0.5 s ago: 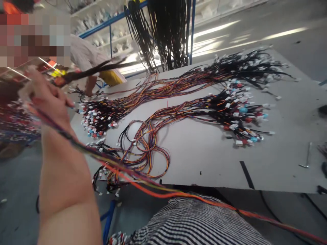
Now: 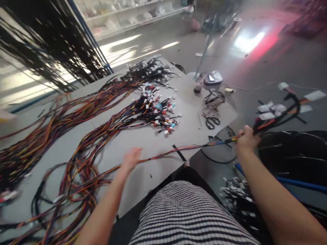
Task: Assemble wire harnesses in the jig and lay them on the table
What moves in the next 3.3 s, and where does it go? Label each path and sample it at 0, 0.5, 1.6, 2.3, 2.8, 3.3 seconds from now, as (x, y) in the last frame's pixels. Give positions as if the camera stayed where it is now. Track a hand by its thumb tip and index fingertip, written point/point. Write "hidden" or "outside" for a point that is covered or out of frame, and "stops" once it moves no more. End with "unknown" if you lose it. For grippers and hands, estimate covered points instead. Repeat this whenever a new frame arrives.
multicolored wire harness with white connectors: (197, 146) (213, 98) (209, 99) stops
L-shaped metal pin: (200, 122) (200, 122) (200, 120) (214, 102) stops
long black corrugated tube: (217, 161) (217, 161) (217, 161) (217, 161) (242, 94) (248, 104)
left hand: (138, 152)/(142, 154) (209, 102)/(207, 105) (208, 100)/(207, 100) (210, 98)/(209, 103) (206, 95)/(206, 105) (208, 95)/(208, 105)

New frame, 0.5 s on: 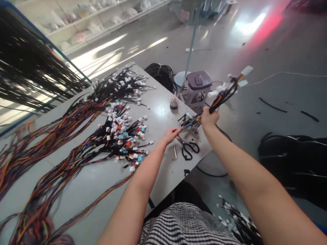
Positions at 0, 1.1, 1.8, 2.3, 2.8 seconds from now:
L-shaped metal pin: (175, 151) (175, 151) (189, 129) (187, 127) (187, 127)
long black corrugated tube: (215, 175) (215, 175) (215, 175) (225, 117) (233, 130)
left hand: (182, 131)/(181, 134) (185, 125)/(183, 124) (186, 122)/(185, 128) (181, 119)/(183, 130) (183, 120)/(184, 131)

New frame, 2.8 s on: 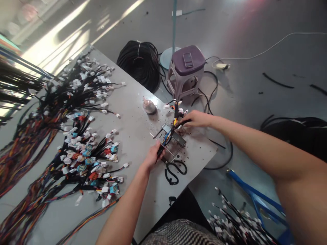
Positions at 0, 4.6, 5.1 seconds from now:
multicolored wire harness with white connectors: (166, 140) (152, 165) (165, 147)
long black corrugated tube: (230, 151) (241, 120) outside
left hand: (160, 141)/(165, 152) (105, 224)/(110, 218) (235, 143)/(229, 141)

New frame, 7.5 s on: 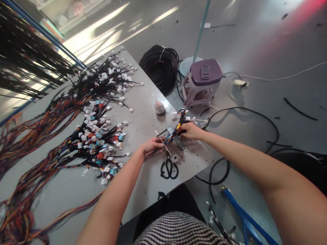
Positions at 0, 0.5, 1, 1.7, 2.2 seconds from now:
long black corrugated tube: (248, 109) (243, 109) (238, 110) (240, 107) (237, 106)
right hand: (180, 135)/(177, 134) (178, 137)/(177, 136) (181, 134)/(182, 132) (182, 129)/(185, 133) (180, 136)/(175, 137)

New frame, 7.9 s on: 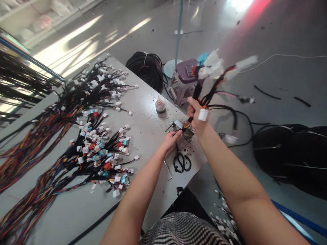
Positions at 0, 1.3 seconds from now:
multicolored wire harness with white connectors: (186, 125) (173, 137)
black scissors: (181, 160) (191, 167)
left hand: (182, 130)/(178, 139) (174, 129)/(175, 141)
right hand: (187, 100)/(192, 106) (192, 173)/(195, 169)

